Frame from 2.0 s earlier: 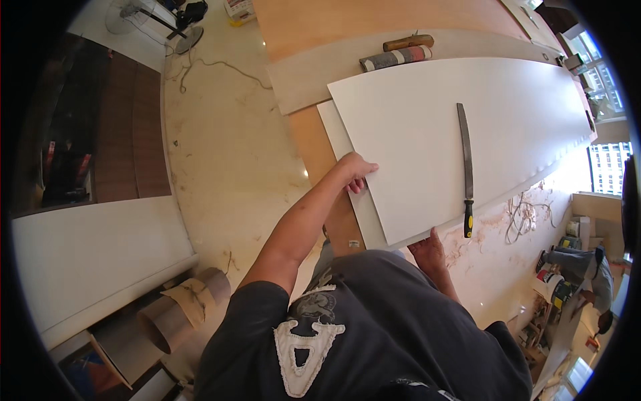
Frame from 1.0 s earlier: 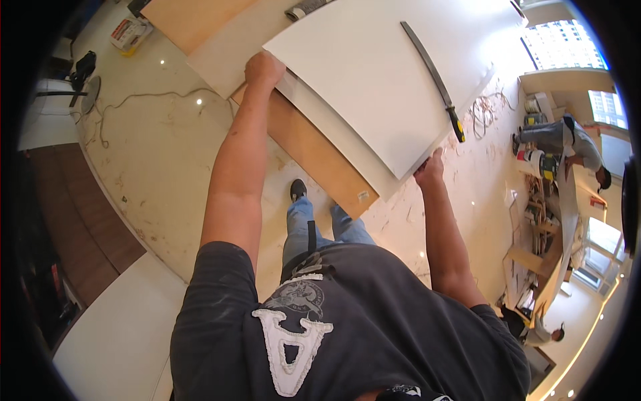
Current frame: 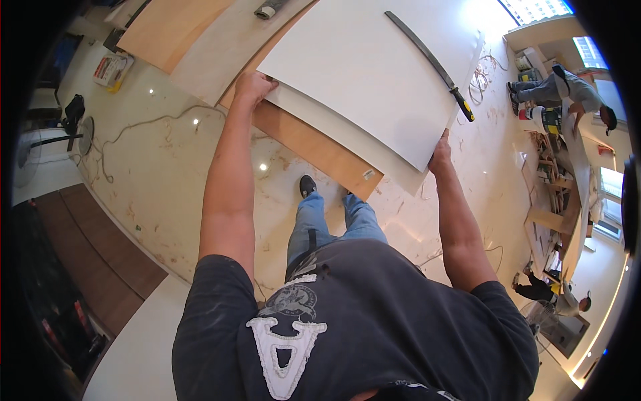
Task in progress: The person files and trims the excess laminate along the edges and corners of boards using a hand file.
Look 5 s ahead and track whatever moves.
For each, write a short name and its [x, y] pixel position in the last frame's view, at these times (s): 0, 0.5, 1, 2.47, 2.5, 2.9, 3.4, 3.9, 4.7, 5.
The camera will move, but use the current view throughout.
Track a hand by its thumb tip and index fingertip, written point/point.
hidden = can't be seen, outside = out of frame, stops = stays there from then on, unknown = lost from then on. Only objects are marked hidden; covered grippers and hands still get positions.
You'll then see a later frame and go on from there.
hand file with black and yellow handle: [436, 64] [436, 64] [436, 64] [319, 178] [311, 181] [321, 244] [311, 245] [275, 221] [258, 188] [286, 216]
large white laminated board: [386, 60] [366, 75] [370, 69] [363, 57] stops
white board with untrimmed laminate edge: [346, 132] [314, 167] [303, 178] [304, 187] stops
left hand: [275, 84]/[266, 89] [245, 117]/[237, 124] [232, 157]/[231, 161] [343, 170]/[308, 166] [332, 170]/[297, 170] [299, 223]/[290, 221] [311, 230]/[300, 224] [284, 216]/[263, 208] [246, 179]/[246, 177] [274, 200]/[268, 198]
right hand: [443, 126]/[426, 129] [425, 155]/[408, 155] [415, 165]/[395, 166] [361, 229]/[358, 229] [361, 233]/[359, 232] [381, 249]/[382, 240] [227, 128]/[221, 131] [232, 142]/[229, 145] [228, 151]/[228, 145] [228, 151]/[227, 142]

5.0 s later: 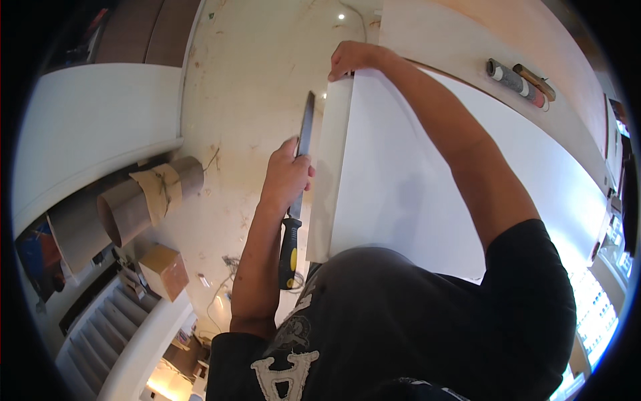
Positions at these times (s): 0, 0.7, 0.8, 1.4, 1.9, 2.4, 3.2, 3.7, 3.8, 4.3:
hand file with black and yellow handle: [297, 188] [304, 182] [303, 182] [283, 222] [288, 234] [296, 202] [313, 170] [323, 183] [318, 197] [317, 209]
left hand: [305, 155]/[304, 145] [314, 146]/[317, 141] [316, 144]/[318, 139] [286, 190]/[285, 171] [287, 212]/[287, 194] [305, 168]/[309, 169] [324, 138]/[326, 142] [318, 163]/[317, 158] [313, 187]/[313, 182] [316, 208]/[313, 211]
right hand: [333, 81]/[341, 76] [336, 82]/[339, 75] [336, 82]/[340, 75] [323, 100]/[311, 101] [324, 109]/[320, 114] [345, 123]/[343, 103] [345, 134]/[338, 119] [352, 135]/[344, 121] [335, 133]/[329, 124] [347, 111]/[341, 109]

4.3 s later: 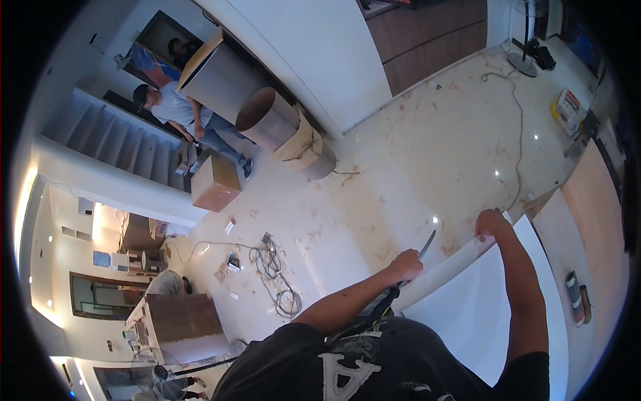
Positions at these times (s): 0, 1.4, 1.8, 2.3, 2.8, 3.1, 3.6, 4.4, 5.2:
hand file with black and yellow handle: [407, 276] [426, 269] [427, 267] [424, 270] [418, 270] [420, 274] [421, 270] [415, 272] [434, 258]
left hand: [413, 274]/[410, 274] [443, 262]/[449, 247] [448, 256]/[457, 242] [450, 258]/[454, 249] [449, 254]/[453, 245] [451, 259]/[456, 248] [453, 254]/[457, 247] [441, 261]/[448, 246] [460, 246]/[462, 241]
right hand: [483, 238]/[481, 234] [485, 252]/[489, 237] unknown

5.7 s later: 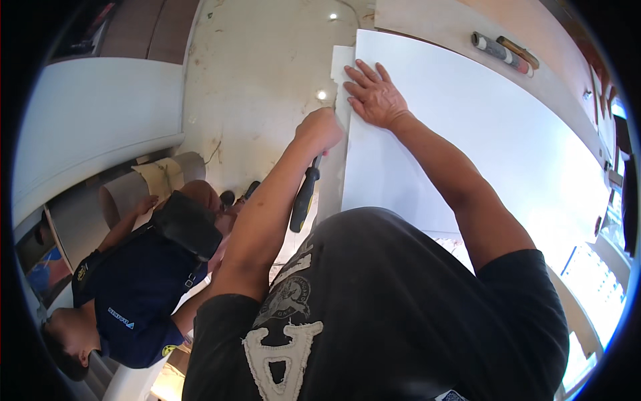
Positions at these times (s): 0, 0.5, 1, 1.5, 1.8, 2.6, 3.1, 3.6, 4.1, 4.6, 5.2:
hand file with black and yellow handle: [317, 163] [315, 191] [312, 204] [310, 216] [315, 201] [318, 216] [314, 222] [314, 226] [308, 228] [309, 234] [303, 245]
left hand: [328, 132]/[329, 126] [325, 150]/[326, 143] [326, 162]/[326, 155] [325, 172]/[323, 161] [328, 170]/[327, 162] [319, 192]/[317, 167] [328, 192]/[325, 185] [319, 216]/[316, 199] [312, 216]/[308, 195] [317, 215]/[321, 203] [317, 219]/[325, 208]
right hand: [352, 97]/[349, 83] [352, 99]/[349, 85] [353, 99]/[350, 85] [354, 98]/[351, 85] [354, 98]/[350, 84] [342, 136]/[344, 136] [337, 135]/[339, 135] [338, 134]/[337, 132] [336, 131]/[333, 129] [339, 218]/[328, 224] [337, 205]/[328, 193]

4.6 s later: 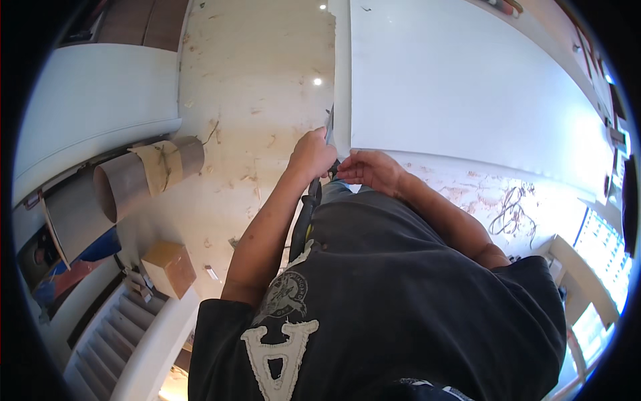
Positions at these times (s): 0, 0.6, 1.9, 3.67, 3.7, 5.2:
hand file with black and yellow handle: [317, 175] [312, 188] [310, 198] [306, 206] [302, 204] [327, 135]
left hand: [326, 149]/[329, 140] [326, 153]/[334, 144] [324, 166]/[331, 158] [311, 199]/[305, 176] [310, 198]/[303, 175] [344, 108]/[335, 87]
right hand: [351, 151]/[339, 164] [347, 141]/[336, 133] [346, 140]/[336, 132] [350, 137]/[351, 135] [349, 138]/[351, 136] [316, 68]/[350, 60]

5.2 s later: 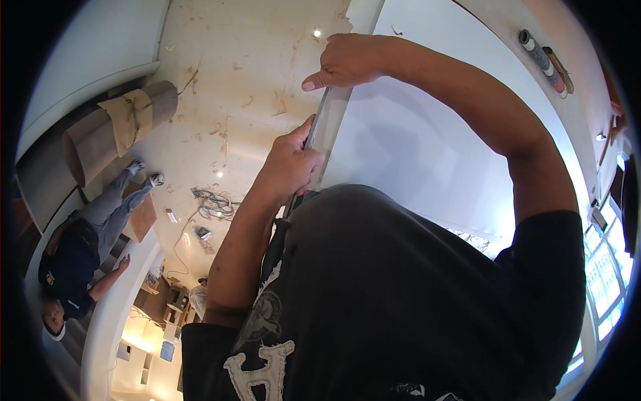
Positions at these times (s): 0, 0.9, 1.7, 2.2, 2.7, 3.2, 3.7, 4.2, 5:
hand file with black and yellow handle: [298, 180] [300, 186] [296, 204] [291, 217] [294, 213] [293, 214] [293, 227] [295, 220] [296, 215]
left hand: [324, 158]/[323, 115] [319, 166]/[318, 127] [314, 183]/[311, 147] [307, 200]/[304, 163] [308, 196]/[306, 161] [308, 201]/[305, 167] [303, 210]/[299, 175] [307, 208]/[304, 175] [309, 197]/[304, 162]
right hand: [306, 89]/[352, 81] [317, 124]/[345, 104] [308, 150]/[330, 123] [305, 170]/[327, 139] [305, 173]/[323, 145] [304, 177]/[320, 151] [302, 190]/[315, 159] [305, 188]/[315, 159] [292, 167]/[320, 145]

